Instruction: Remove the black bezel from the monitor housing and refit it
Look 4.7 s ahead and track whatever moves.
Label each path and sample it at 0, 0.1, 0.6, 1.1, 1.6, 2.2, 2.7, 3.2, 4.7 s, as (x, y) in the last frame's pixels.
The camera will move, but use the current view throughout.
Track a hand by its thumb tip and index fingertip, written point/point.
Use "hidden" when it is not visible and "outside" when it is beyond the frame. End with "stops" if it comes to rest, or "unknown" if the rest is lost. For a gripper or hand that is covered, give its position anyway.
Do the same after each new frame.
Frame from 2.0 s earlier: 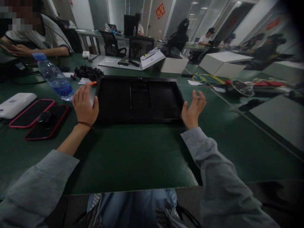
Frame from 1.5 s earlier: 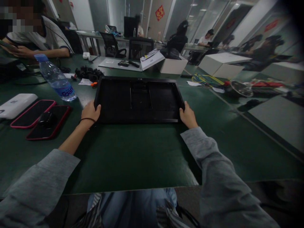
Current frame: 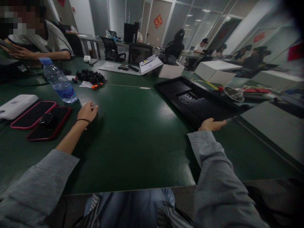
black rectangular monitor bezel: (194, 100) (198, 101) (215, 93) (175, 89) (145, 86) (142, 95) (144, 84) (142, 84) hidden
black monitor housing panel: (193, 101) (197, 102) (200, 103) stops
left hand: (97, 106)/(93, 103) (97, 107)/(93, 103) (97, 107)/(94, 102) (96, 103)/(89, 96) (97, 102)/(93, 96) (98, 105)/(96, 104) (98, 103)/(93, 101) (97, 103)/(95, 99) unknown
right hand: (211, 121)/(224, 118) (213, 123)/(228, 121) (205, 104)/(216, 94) unknown

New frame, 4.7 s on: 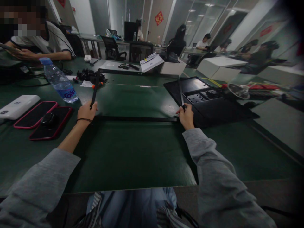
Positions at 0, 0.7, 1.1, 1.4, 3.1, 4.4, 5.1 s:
black rectangular monitor bezel: hidden (139, 106) (141, 104) (140, 102) (149, 77) (146, 94) (144, 100)
black monitor housing panel: (202, 100) (202, 100) (202, 100) (202, 100) hidden (142, 102) (142, 102)

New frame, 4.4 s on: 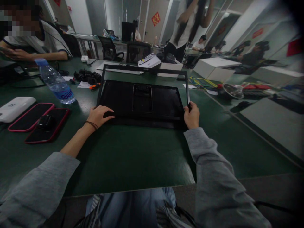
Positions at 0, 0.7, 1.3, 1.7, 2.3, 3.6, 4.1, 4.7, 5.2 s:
black rectangular monitor bezel: (143, 94) (142, 101) (140, 101) (140, 101) (140, 102) (139, 104) stops
left hand: (114, 116)/(113, 113) (116, 118)/(111, 116) (101, 107)/(97, 102) (98, 107)/(95, 104) (98, 107)/(96, 104) (99, 107)/(95, 107) (96, 105)/(96, 107) stops
right hand: (186, 107)/(187, 101) (182, 109)/(184, 105) (180, 108)/(181, 104) (182, 108)/(182, 104) (179, 110)/(181, 106) (179, 111)/(180, 107) (178, 110)/(176, 105) stops

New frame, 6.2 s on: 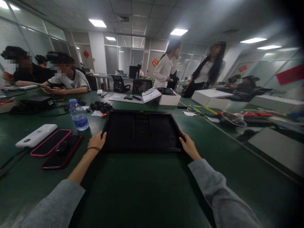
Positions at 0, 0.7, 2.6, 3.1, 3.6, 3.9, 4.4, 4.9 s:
black rectangular monitor bezel: (142, 130) (142, 131) hidden hidden (231, 128) (190, 116) (154, 116) (141, 127)
black monitor housing panel: (142, 131) (142, 132) hidden hidden (220, 136) stops
left hand: (105, 133)/(104, 133) (105, 133)/(104, 133) (102, 133)/(100, 131) (102, 133)/(102, 131) (102, 133)/(102, 131) (102, 133)/(102, 131) (102, 129)/(93, 124) (101, 131)/(101, 128)

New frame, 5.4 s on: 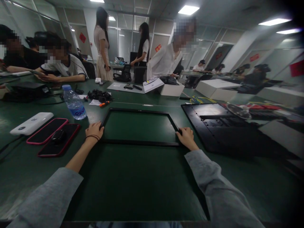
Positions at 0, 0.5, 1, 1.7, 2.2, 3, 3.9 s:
black rectangular monitor bezel: (140, 127) (145, 113) (150, 109) (145, 115) (143, 123) (145, 116) (143, 126)
left hand: (103, 127)/(103, 124) (102, 120)/(99, 112) (102, 118)/(96, 111) (103, 121)/(100, 114) (103, 125)/(102, 121) (102, 121)/(100, 114) (113, 129)/(111, 122)
right hand: (178, 132)/(178, 130) (187, 125)/(192, 119) (195, 125)/(201, 118) (187, 126)/(189, 119) (181, 129)/(182, 124) (187, 126)/(188, 120) (181, 132)/(180, 129)

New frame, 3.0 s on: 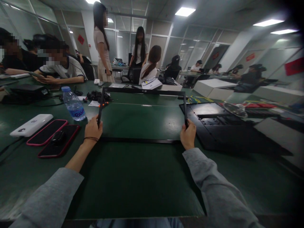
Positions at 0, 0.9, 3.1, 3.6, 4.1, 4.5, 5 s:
black rectangular monitor bezel: (143, 116) (142, 126) (147, 84) (156, 93) (145, 110) (147, 113) (147, 116)
black monitor housing panel: (222, 126) (222, 126) (194, 116) (149, 118) (146, 119) stops
left hand: (101, 122)/(99, 115) (112, 130)/(110, 123) (111, 120)/(108, 120) (112, 121)/(109, 120) (120, 129)/(116, 125) (119, 132)/(116, 129) (123, 135)/(120, 133)
right hand: (184, 126)/(186, 119) (179, 131)/(178, 128) (206, 134)/(227, 134) (180, 128)/(183, 120) (190, 120)/(188, 122) (185, 123)/(186, 121) (187, 125)/(188, 125)

